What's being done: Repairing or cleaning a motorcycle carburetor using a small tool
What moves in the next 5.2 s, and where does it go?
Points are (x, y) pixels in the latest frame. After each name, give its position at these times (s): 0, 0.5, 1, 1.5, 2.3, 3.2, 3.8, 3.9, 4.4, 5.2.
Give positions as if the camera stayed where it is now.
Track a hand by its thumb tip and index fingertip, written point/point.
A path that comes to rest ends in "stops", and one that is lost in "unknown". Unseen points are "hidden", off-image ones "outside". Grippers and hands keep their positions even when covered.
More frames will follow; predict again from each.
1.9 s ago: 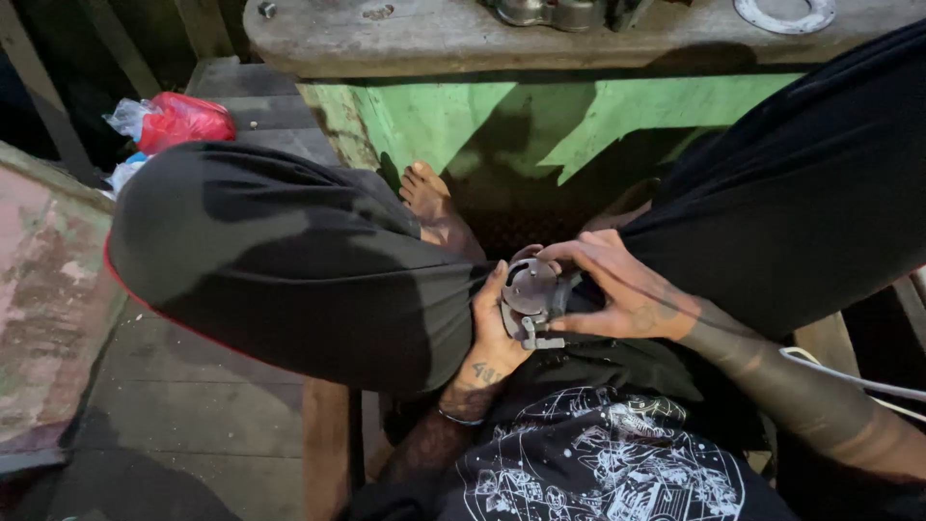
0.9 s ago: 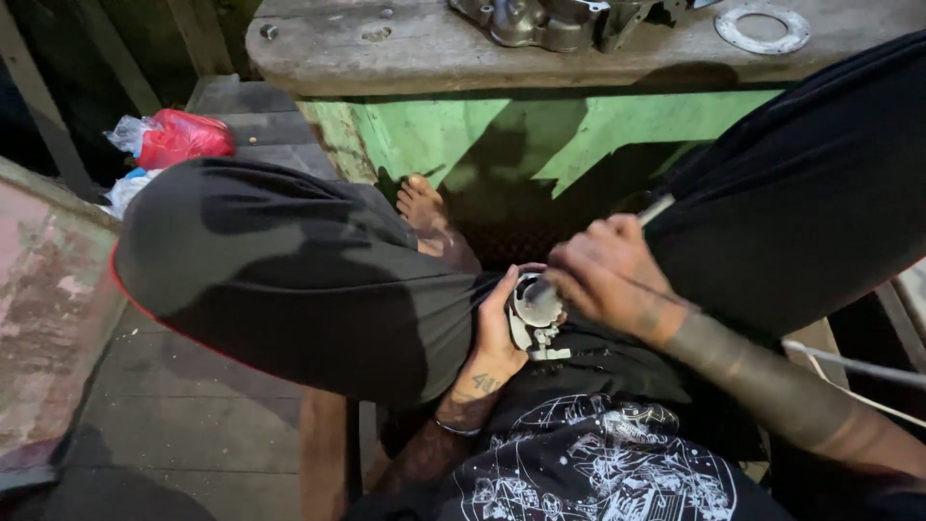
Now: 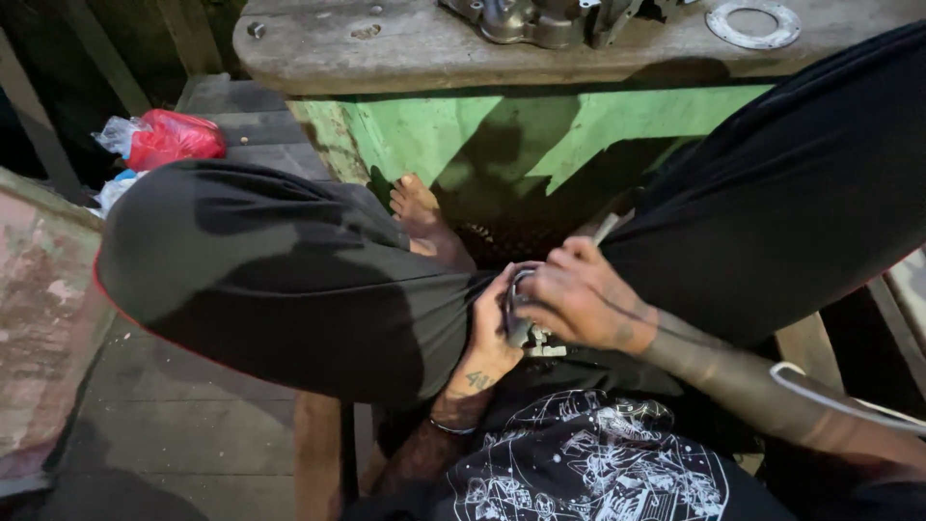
small gray brush: (518, 307) (556, 266) (552, 288) (557, 292) (545, 289) (550, 279) (546, 291) (550, 284) (548, 286) (547, 302)
right hand: (512, 318)/(523, 292) (550, 260)/(562, 235) (545, 318)/(544, 264) (553, 312)/(547, 266) (541, 286)/(568, 281) (557, 275)/(580, 260) (549, 285)/(566, 279) (553, 276)/(572, 272) (547, 276)/(571, 272) (544, 312)/(569, 302)

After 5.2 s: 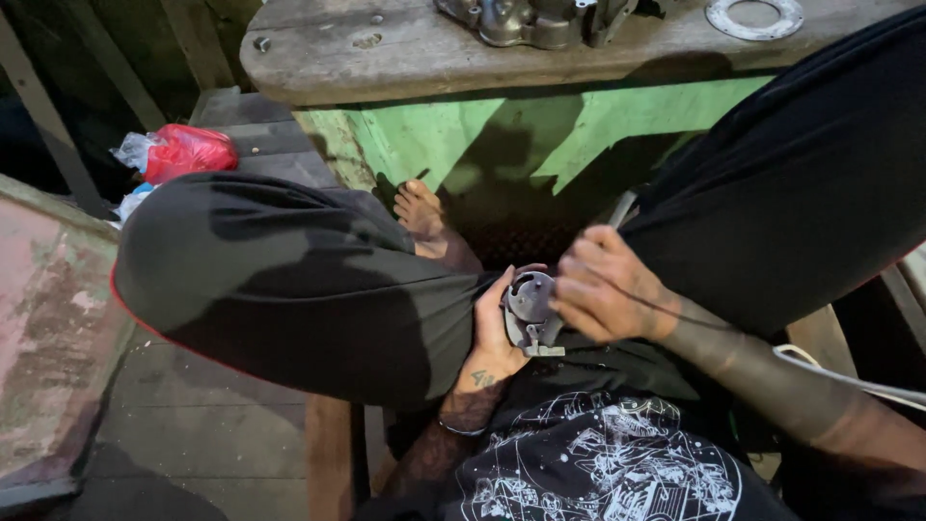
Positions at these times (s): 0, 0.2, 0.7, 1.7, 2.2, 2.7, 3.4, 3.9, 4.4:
small gray brush: (550, 301) (551, 287) (552, 290) (552, 281) (546, 289) (542, 313) (546, 300) (539, 314) (546, 297)
right hand: (547, 311)/(572, 301) (548, 272)/(573, 266) (548, 284)/(575, 279) (554, 267)/(574, 264) (544, 274)/(566, 270) (541, 303)/(562, 291) (542, 289)/(559, 276) (541, 307)/(553, 294) (546, 289)/(563, 278)

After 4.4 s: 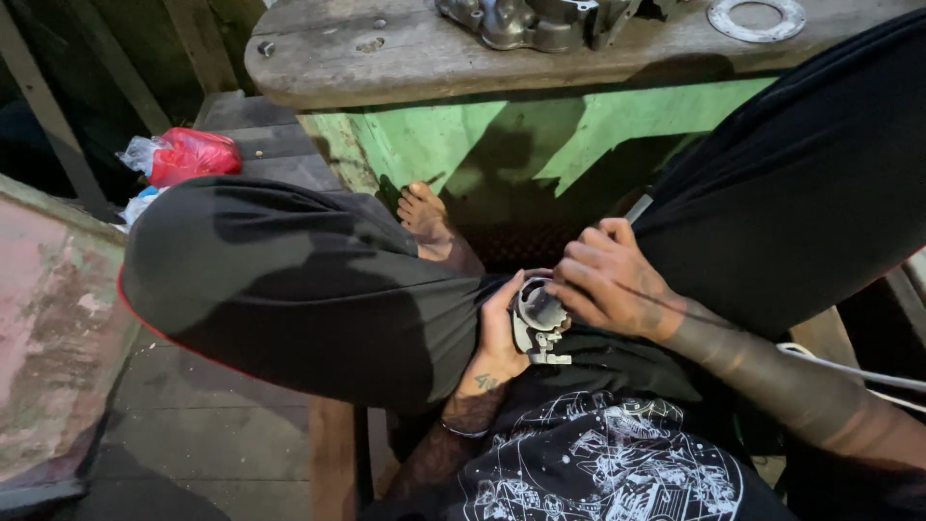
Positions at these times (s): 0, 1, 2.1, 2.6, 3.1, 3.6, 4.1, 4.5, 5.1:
left hand: (521, 273)/(549, 273) (519, 274)/(547, 273) (512, 274)/(542, 272) (510, 272)/(540, 271) (510, 273)/(539, 271) (513, 275)/(540, 271) (512, 273)/(543, 272) (506, 275)/(533, 270) (499, 274)/(525, 269)
right hand: (547, 293)/(564, 282) (547, 295)/(568, 287) (550, 278)/(581, 277) (555, 262)/(582, 262) (549, 274)/(578, 273) (545, 299)/(567, 295) (546, 271)/(570, 265) (541, 291)/(568, 286) (541, 282)/(567, 281)

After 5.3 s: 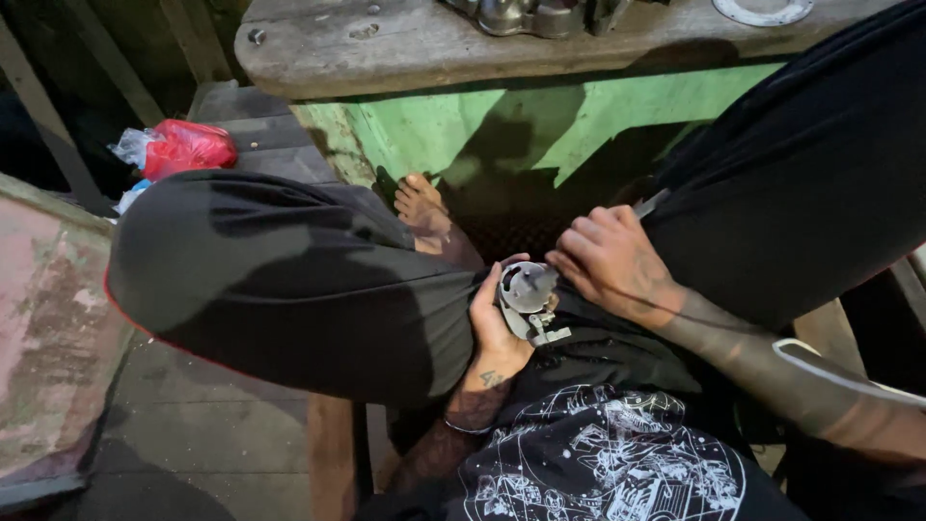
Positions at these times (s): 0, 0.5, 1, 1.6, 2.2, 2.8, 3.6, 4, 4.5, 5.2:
round metal carburetor part: (528, 300) (528, 299) (528, 300) (527, 303) (531, 302) (531, 301) (535, 300) (539, 305) (539, 309) (544, 312)
small gray brush: (547, 275) (542, 288) (543, 281) (539, 306) (650, 250) (589, 314) (580, 307) (571, 304) (574, 288) (582, 300)
left hand: (497, 265)/(524, 259) (497, 265)/(522, 259) (498, 265)/(526, 258) (501, 266)/(525, 260) (503, 263)/(536, 259) (498, 269)/(524, 258) (507, 266)/(529, 258) (514, 266)/(534, 261) (518, 271)/(537, 267) (522, 271)/(547, 269)
right hand: (545, 258)/(572, 256) (539, 279)/(561, 274) (539, 269)/(564, 265) (533, 293)/(561, 288) (726, 210)/(634, 238) (628, 353)/(608, 305) (620, 342)/(594, 299) (610, 342)/(582, 295) (614, 327)/(588, 278) (623, 334)/(595, 291)

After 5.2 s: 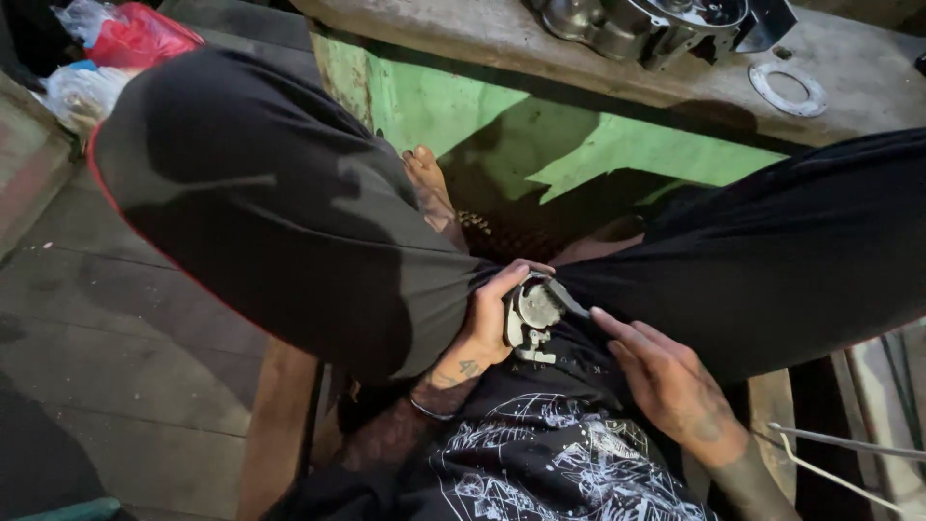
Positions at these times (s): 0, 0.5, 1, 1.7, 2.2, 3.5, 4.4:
small gray brush: (582, 311) (573, 301) (569, 311) (563, 306) (563, 307) (576, 311) (570, 324)
right hand: (614, 352)/(597, 305) (609, 345)/(587, 296) (604, 354)/(583, 307) (596, 348)/(575, 299) (597, 348)/(576, 301) (609, 348)/(588, 303) (609, 363)/(588, 315)

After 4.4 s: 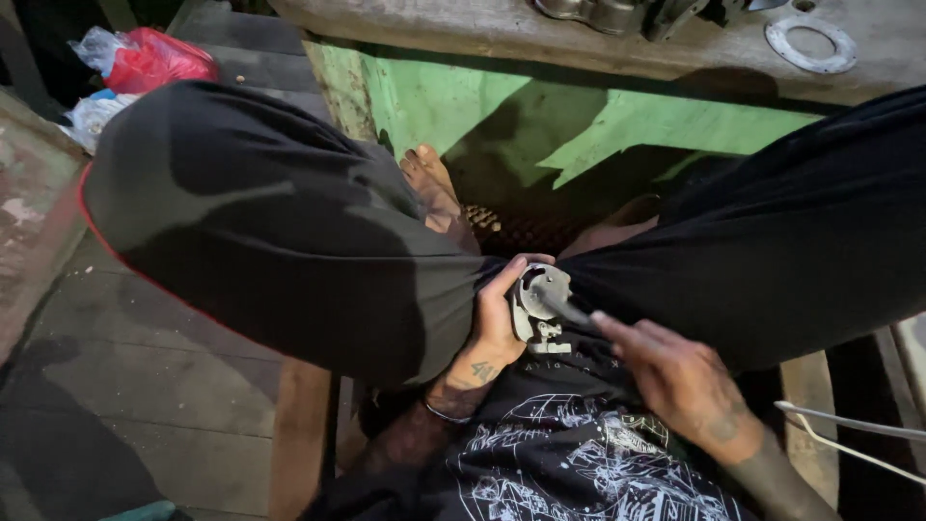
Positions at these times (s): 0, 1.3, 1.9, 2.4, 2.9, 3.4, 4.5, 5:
round metal carburetor part: (541, 305) (551, 312) (554, 317) (556, 324) (538, 300) (541, 307) (568, 317) (566, 323)
small gray brush: (582, 318) (575, 302) (594, 290) (598, 305) (580, 321) (604, 318) (607, 311) (604, 321)
left hand: (524, 261)/(549, 261) (536, 264)/(564, 267) (542, 270)/(554, 267) (547, 274)/(573, 279) (522, 257)/(553, 259) (521, 265)/(556, 259) (559, 289)/(589, 270) (559, 297)/(601, 279)
right hand: (625, 356)/(600, 309) (608, 345)/(590, 295) (628, 335)/(612, 283) (633, 347)/(610, 294) (624, 366)/(601, 314) (604, 354)/(604, 340) (575, 349)/(599, 334) (574, 357)/(600, 339)

